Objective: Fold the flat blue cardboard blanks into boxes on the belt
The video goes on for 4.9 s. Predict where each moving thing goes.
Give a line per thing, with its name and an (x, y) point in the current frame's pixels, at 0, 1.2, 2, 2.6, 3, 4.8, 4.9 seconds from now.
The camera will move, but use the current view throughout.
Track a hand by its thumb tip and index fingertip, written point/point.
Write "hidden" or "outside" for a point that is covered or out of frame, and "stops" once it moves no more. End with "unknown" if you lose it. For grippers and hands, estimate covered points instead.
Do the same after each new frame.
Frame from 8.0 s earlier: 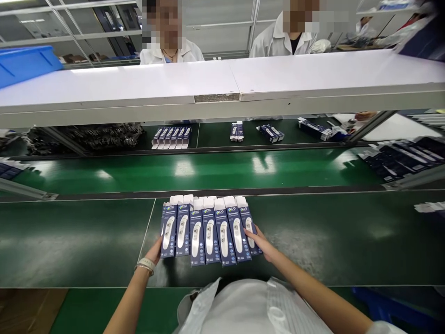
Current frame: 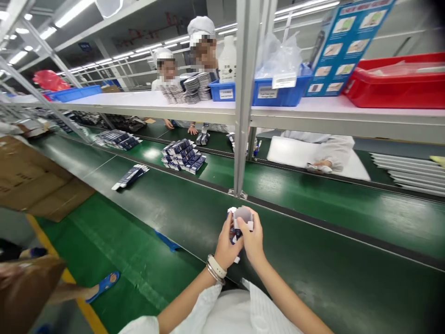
blue cardboard box blank: (241, 225) (217, 225) (229, 220) (229, 221) (226, 223) (203, 215) (203, 215)
left hand: (244, 235)/(234, 213) (216, 219)/(219, 214) (227, 226)/(228, 221) (227, 221)/(230, 219) (227, 222)/(228, 220) (234, 233)/(230, 223) (233, 240)/(230, 225)
right hand: (239, 217)/(243, 209) (223, 215)/(234, 200) (234, 213)/(232, 196) (236, 209)/(235, 194) (234, 207)/(233, 194) (229, 237)/(233, 234) (228, 238)/(228, 226)

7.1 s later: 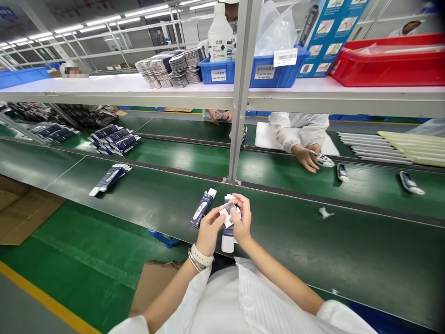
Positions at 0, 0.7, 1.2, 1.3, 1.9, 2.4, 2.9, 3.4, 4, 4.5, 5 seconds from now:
blue cardboard box blank: (229, 212) (233, 213) (246, 215) (246, 215) (243, 214) (233, 212) (194, 203) stops
blue cardboard box blank: hidden hidden hidden hidden hidden hidden (233, 220) (233, 215) (237, 205) (246, 213) (252, 209)
left hand: (225, 214)/(226, 205) (234, 218)/(238, 210) (244, 217)/(243, 211) (244, 216)/(244, 210) (242, 212)/(242, 207) (242, 221)/(235, 200) (184, 212)/(182, 213) (230, 214)/(222, 206) (246, 222)/(239, 201) (249, 213)/(250, 219) (253, 217)/(254, 217)
right hand: (232, 209)/(234, 196) (241, 206)/(239, 195) (255, 208)/(241, 197) (254, 207)/(239, 200) (251, 201)/(236, 203) (241, 197)/(227, 198) (232, 222)/(243, 214) (240, 220)/(241, 219) (240, 232)/(232, 212) (246, 197)/(243, 197) (267, 195)/(262, 191)

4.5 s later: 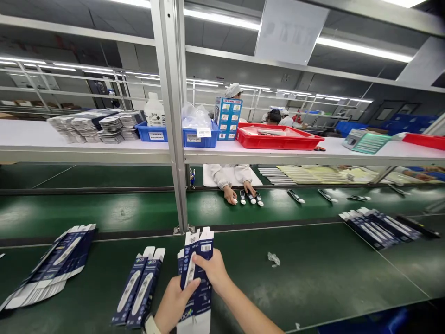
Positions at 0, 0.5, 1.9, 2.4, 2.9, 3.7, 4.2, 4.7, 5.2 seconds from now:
blue cardboard box blank: (197, 276) (201, 273) hidden (168, 289) (172, 287) (186, 266) (197, 267) (193, 269) (185, 277)
right hand: (193, 256)/(193, 255) (213, 247)/(210, 242) unknown

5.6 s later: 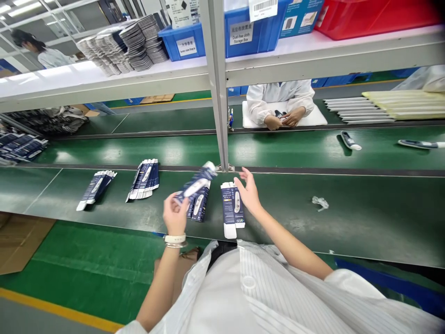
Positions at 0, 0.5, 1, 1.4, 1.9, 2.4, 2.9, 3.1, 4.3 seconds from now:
blue cardboard box blank: (195, 185) (182, 197) (185, 195) stops
blue cardboard box blank: (232, 206) (231, 204) (230, 202) (233, 204) (237, 207) (242, 198) (246, 200) (247, 202) (254, 205)
left hand: (196, 202)/(189, 193) (185, 208)/(184, 205) unknown
right hand: (233, 181)/(236, 169) (236, 217)/(243, 205) (232, 214)/(235, 214) (235, 204)/(233, 196) (244, 192)/(239, 193) (245, 188)/(247, 183) (248, 197)/(251, 187) (259, 194)/(257, 184) (262, 195)/(251, 182)

